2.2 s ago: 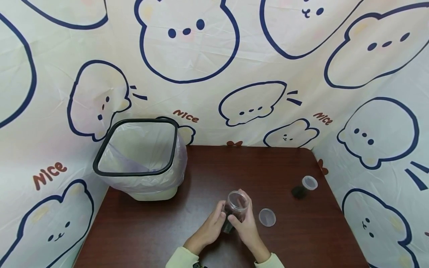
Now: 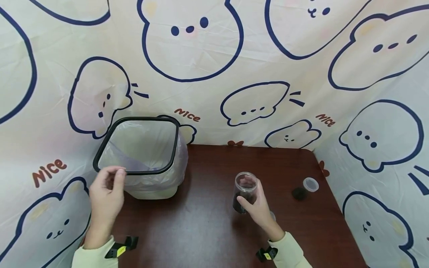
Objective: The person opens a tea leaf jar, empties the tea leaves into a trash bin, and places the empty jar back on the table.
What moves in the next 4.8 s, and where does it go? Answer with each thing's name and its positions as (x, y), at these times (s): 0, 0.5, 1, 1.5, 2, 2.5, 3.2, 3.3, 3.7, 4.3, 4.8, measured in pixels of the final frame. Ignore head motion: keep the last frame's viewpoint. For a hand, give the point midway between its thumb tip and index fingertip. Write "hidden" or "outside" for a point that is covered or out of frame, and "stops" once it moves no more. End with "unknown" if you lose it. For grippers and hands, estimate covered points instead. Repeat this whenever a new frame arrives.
clear open plastic jar: (244, 192) (244, 180) (245, 164) (235, 148) (220, 139) (201, 133) (175, 137) (174, 137) (172, 140) (171, 138) (172, 136)
left hand: (119, 169) (87, 160) (91, 161) stops
right hand: (237, 186) (237, 174) (238, 160) (227, 144) (212, 137) (195, 133) (171, 137) (169, 138) (167, 141) (167, 136) (167, 134)

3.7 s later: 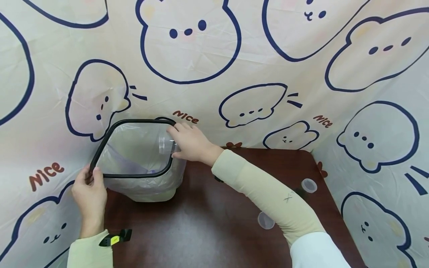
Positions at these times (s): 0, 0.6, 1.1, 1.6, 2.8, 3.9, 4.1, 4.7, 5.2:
clear open plastic jar: (171, 142) (170, 140) (170, 138) (172, 136) (166, 140) (162, 140) (167, 137) stops
right hand: (165, 143) (166, 138) (165, 135) (165, 137) (158, 138) (154, 137) (154, 138) (157, 136) (161, 136)

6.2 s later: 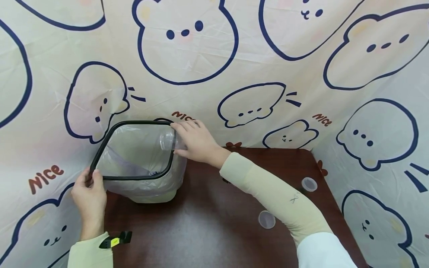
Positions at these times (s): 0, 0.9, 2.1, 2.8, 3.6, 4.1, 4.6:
clear open plastic jar: (174, 139) (212, 143) (245, 172) (246, 197) (243, 207) (242, 210) (240, 211)
right hand: (169, 138) (204, 139) (238, 170) (240, 193) (238, 203) (236, 207) (235, 210)

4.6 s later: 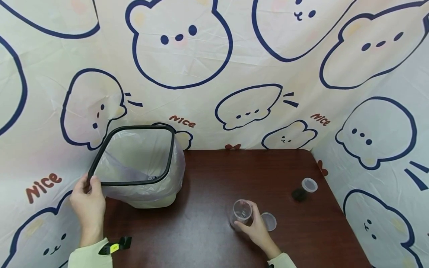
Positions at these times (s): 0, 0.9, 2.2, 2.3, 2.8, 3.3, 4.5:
right hand: (234, 212) (235, 216) (263, 200) (266, 199) (282, 187) (302, 180) (302, 182)

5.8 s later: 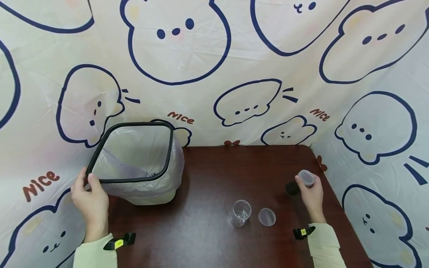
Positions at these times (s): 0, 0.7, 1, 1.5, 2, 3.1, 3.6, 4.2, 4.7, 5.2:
tea leaf jar with translucent lid: (300, 183) (298, 180) (296, 180) (289, 180) (282, 182) (261, 187) (242, 192) (229, 202) stops
left hand: (83, 170) (81, 171) (81, 172) (101, 174) (138, 179) (195, 190) (210, 195) (220, 200) (220, 201) (222, 208)
right hand: (299, 175) (298, 173) (295, 173) (290, 173) (283, 174) (262, 179) (242, 186) (229, 194) (225, 196) (224, 194)

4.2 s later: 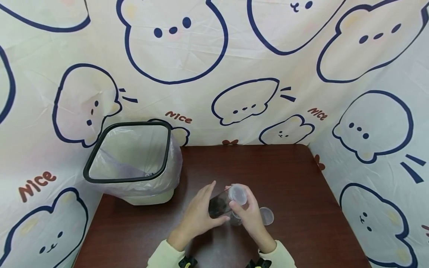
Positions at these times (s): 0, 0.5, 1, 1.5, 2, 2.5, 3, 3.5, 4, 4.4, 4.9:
left hand: (218, 199) (218, 201) (219, 207) stops

